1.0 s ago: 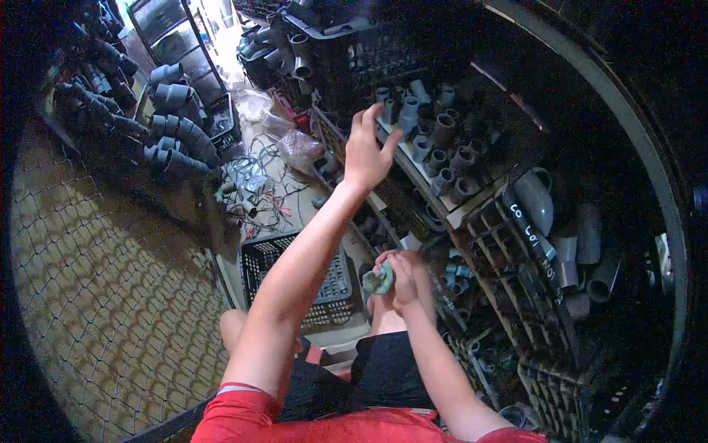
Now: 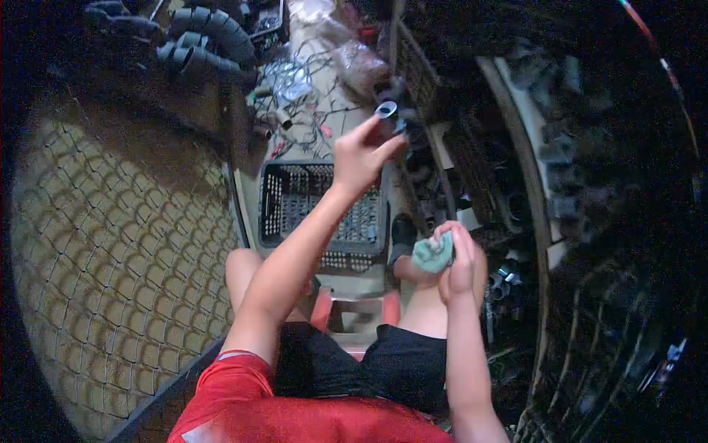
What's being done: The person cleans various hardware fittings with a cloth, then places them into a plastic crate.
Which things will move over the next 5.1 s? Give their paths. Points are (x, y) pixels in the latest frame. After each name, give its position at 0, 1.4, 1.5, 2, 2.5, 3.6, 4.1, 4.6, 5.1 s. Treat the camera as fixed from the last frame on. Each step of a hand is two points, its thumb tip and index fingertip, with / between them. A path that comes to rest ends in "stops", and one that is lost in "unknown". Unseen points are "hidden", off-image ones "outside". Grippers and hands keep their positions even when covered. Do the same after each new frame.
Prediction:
green cloth: (433, 254) (422, 215) (422, 212) (422, 217) (425, 231) hidden (433, 228) (430, 219) (427, 217)
gray PVC tee fitting: (388, 121) (371, 224) stops
gray PVC pipe fitting: hidden hidden hidden hidden hidden (593, 115) (348, 157) (346, 192) (350, 181)
left hand: (399, 142)/(388, 126) (365, 225)/(360, 221) (368, 229)/(360, 223) (392, 138)/(392, 131) (604, 176)/(612, 128) (596, 135)/(584, 115) (360, 163)/(354, 166) (356, 202)/(346, 205) (358, 189)/(349, 191)
right hand: (454, 228)/(444, 229) (441, 193)/(431, 197) (440, 191)/(430, 195) (444, 197)/(434, 198) (445, 210)/(436, 210) (445, 204)/(434, 203) (456, 209)/(448, 207) (451, 196)/(442, 199) (448, 195)/(438, 201)

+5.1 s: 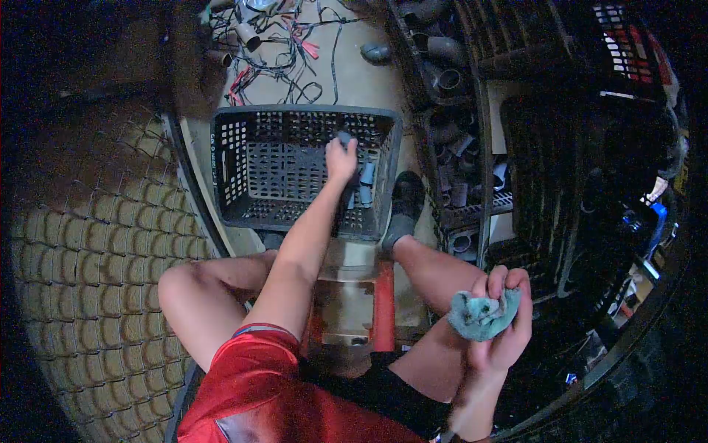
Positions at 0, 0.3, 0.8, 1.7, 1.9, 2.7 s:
gray PVC pipe fitting: (344, 141) (367, 137) (358, 151) (358, 158) (358, 158) hidden
left hand: (354, 140)/(340, 141) (379, 147)/(366, 137) (363, 148)/(350, 139) (354, 176)/(343, 167) (354, 164)/(346, 153) unknown
right hand: (527, 284)/(508, 287) (526, 286)/(509, 287) (524, 283)/(505, 287) (530, 287)/(515, 285) (520, 293)/(510, 288) (537, 339)/(531, 315)

